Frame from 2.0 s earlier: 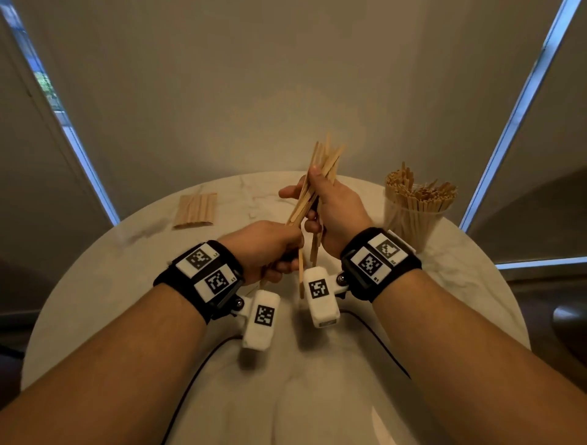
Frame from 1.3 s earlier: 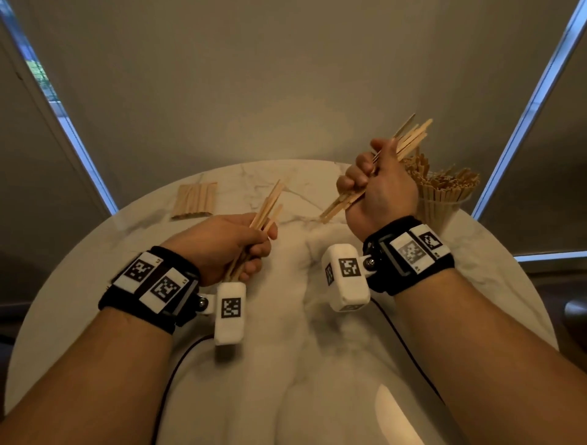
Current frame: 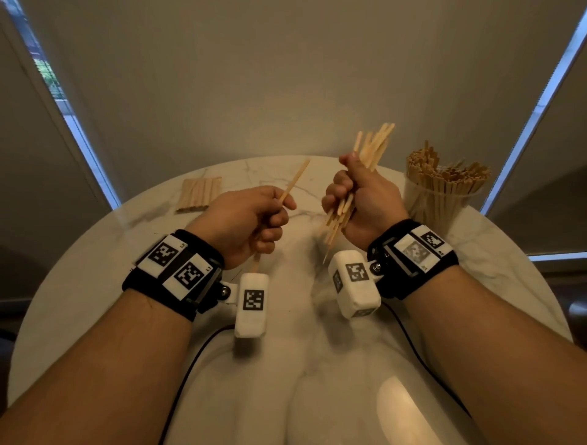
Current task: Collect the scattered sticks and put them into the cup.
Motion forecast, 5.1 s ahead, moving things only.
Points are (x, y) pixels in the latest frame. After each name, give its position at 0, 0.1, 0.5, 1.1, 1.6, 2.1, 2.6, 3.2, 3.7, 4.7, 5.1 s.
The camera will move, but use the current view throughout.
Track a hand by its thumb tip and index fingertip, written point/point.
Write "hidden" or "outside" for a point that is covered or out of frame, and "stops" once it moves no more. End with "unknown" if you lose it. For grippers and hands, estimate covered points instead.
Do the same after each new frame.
bunch of wooden stir sticks: (358, 182) (342, 190) (345, 190) (307, 215) (330, 196) (344, 172) (329, 193) (288, 220) (277, 217) (306, 193) (300, 200)
left hand: (275, 206)/(290, 209) (286, 202)/(303, 207) (267, 194)/(282, 198) (285, 186)/(291, 182) (285, 176)/(299, 209) (290, 190)/(322, 243) (285, 180)/(325, 231) (274, 165)/(285, 184) (271, 165)/(264, 197) (288, 176)/(294, 180) (288, 180)/(279, 197)
right hand: (349, 155)/(339, 164) (322, 161)/(315, 172) (338, 160)/(331, 181) (293, 190)/(277, 216) (311, 156)/(315, 187) (314, 157)/(307, 175) (298, 172)/(306, 198) (269, 229)/(276, 241) (278, 229)/(265, 240) (320, 166)/(330, 182) (305, 174)/(318, 185)

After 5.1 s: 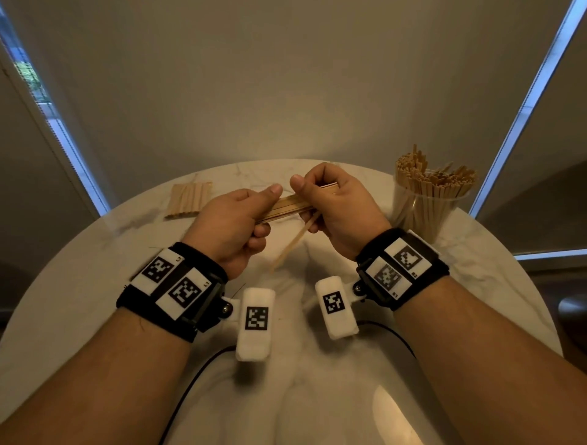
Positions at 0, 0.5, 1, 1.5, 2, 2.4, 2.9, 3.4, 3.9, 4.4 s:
bunch of wooden stir sticks: (289, 206) (292, 208) (285, 202) (341, 178) (504, 134) (426, 170) hidden hidden hidden hidden
clear plastic cup of sticks: (430, 195) (430, 195) (430, 195) (430, 195) (433, 203) (406, 231) (326, 267) (307, 269) (300, 291) (301, 297)
left hand: (277, 185)/(268, 203) (295, 234)/(294, 219) (273, 195)/(260, 203) (317, 173)/(324, 185) (440, 213)/(445, 170) (384, 221)/(406, 196) (273, 235)/(288, 185) (292, 251)/(285, 188) (276, 238)/(283, 203) (292, 319)/(288, 249)
right hand: (294, 179)/(306, 191) (301, 181)/(316, 192) (292, 183)/(296, 192) (336, 148)/(360, 156) (502, 103)/(526, 110) (402, 158)/(425, 157) (311, 196)/(296, 189) (283, 255)/(296, 200) (286, 260)/(300, 202) (287, 312)/(295, 269)

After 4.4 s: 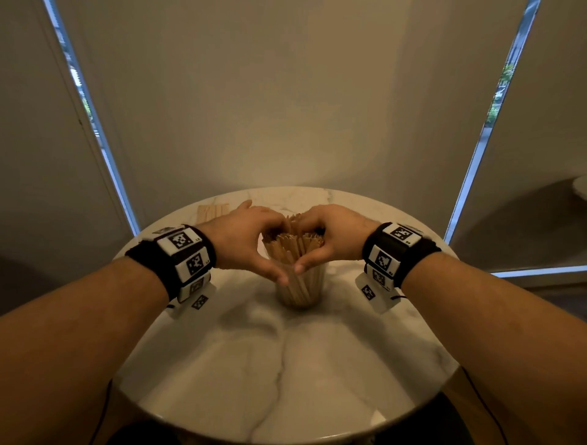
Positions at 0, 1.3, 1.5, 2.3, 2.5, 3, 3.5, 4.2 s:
clear plastic cup of sticks: (299, 265) (299, 252) (298, 251) (300, 248) (301, 246) (300, 245) (301, 243) (303, 238)
left hand: (293, 275)/(291, 240) (289, 251)/(285, 239) (284, 252)/(289, 224) (290, 247)/(297, 220) (290, 246)/(304, 220) (297, 239)/(298, 223) (296, 236)/(297, 202) (293, 234)/(308, 204)
right hand: (291, 269)/(295, 248) (286, 252)/(292, 236) (288, 237)/(289, 230) (294, 253)/(294, 197) (298, 256)/(293, 205) (289, 246)/(290, 224) (292, 226)/(288, 222) (302, 250)/(295, 204)

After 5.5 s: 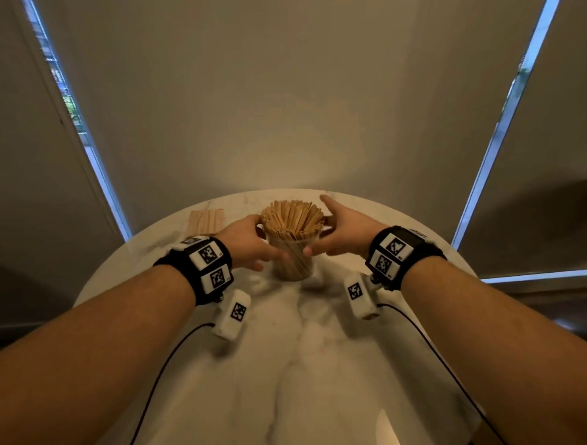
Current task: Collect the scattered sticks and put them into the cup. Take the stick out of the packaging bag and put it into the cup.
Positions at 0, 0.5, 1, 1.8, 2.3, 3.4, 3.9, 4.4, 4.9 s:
clear plastic cup of sticks: (293, 241) (287, 213) (281, 198) (279, 209) stops
clear zip bag of sticks: (205, 222) (205, 222) (212, 222) (289, 259) (271, 239) (287, 249) stops
left hand: (281, 258)/(274, 225) (251, 216)/(248, 209) (213, 214)/(205, 216) (282, 237)/(284, 237) (274, 225)/(281, 215) (292, 248)/(287, 235) (289, 236)/(287, 238) (277, 237)/(283, 241) (275, 239)/(278, 229)
right hand: (304, 253)/(322, 195) (285, 220)/(306, 197) (277, 203)/(301, 185) (294, 255)/(284, 240) (285, 211)/(281, 233) (287, 233)/(294, 240) (289, 235)/(285, 237) (292, 234)/(289, 238) (293, 231)/(289, 220)

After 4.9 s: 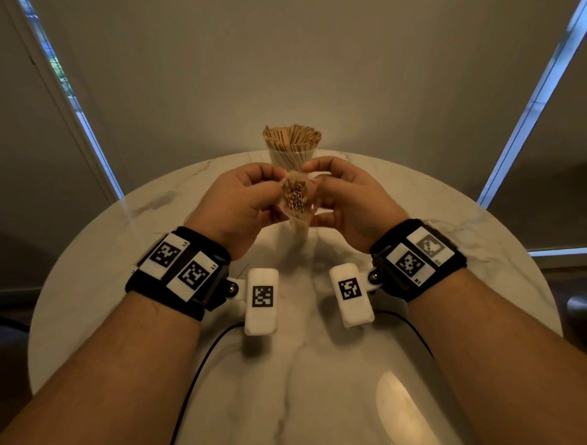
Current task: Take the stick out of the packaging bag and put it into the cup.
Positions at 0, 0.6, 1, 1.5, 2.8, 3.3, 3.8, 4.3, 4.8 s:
clear zip bag of sticks: (297, 204) (297, 221) (267, 197) (262, 196) (292, 226) (284, 243) (281, 259) stops
bunch of wooden stir sticks: hidden hidden hidden hidden (340, 181) (383, 169) (376, 165) (345, 175) (298, 226)
left hand: (285, 196)/(290, 183) (293, 172)/(303, 172) (250, 160)/(257, 162) (251, 162)/(260, 165) (312, 211)/(318, 204) (296, 228)/(298, 228) (281, 181)/(297, 181) (269, 155)/(328, 192) (262, 143)/(300, 173)
right hand: (308, 186)/(304, 172) (290, 216)/(285, 198) (293, 208)/(283, 205) (301, 212)/(309, 209) (323, 167)/(303, 168) (382, 143)/(369, 147) (391, 116)/(376, 157) (312, 159)/(317, 184) (276, 242)/(289, 244)

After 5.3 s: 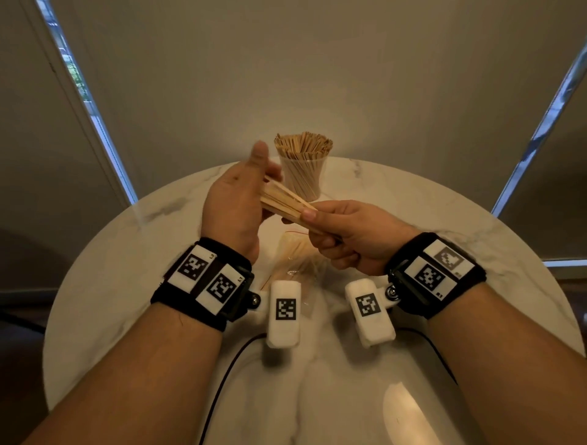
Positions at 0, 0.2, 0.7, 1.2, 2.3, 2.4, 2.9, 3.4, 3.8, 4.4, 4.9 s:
clear plastic cup of sticks: (303, 166) (303, 166) (303, 166) (311, 159) (328, 200) (329, 200) (331, 200) (332, 200) (326, 203) (316, 190) (318, 184)
clear zip bag of sticks: (295, 266) (295, 266) (295, 266) (295, 266) (295, 266) (295, 266) (295, 266) (295, 266) (295, 266) (295, 266) (300, 278)
bunch of wooden stir sticks: (292, 206) (297, 211) (324, 173) (357, 175) (353, 144) (347, 142) (344, 159) (340, 169) hidden hidden hidden
left hand: (265, 146)/(280, 173) (281, 175)/(266, 189) (309, 158)/(305, 171) (316, 161)/(310, 140) (338, 213)/(325, 192) (330, 207)/(321, 197) (328, 205)/(324, 197) (324, 211)/(330, 188) (316, 199)/(320, 164) (288, 187)/(286, 149) (299, 266)/(290, 260)
right hand: (305, 210)/(286, 219) (311, 209)/(297, 218) (333, 142)/(338, 158) (367, 153)/(380, 162) (330, 121)/(353, 113) (324, 117)/(347, 110) (328, 130)/(346, 127) (333, 145)/(329, 131) (323, 162)/(319, 145) (333, 182)/(307, 154) (315, 168)/(309, 159)

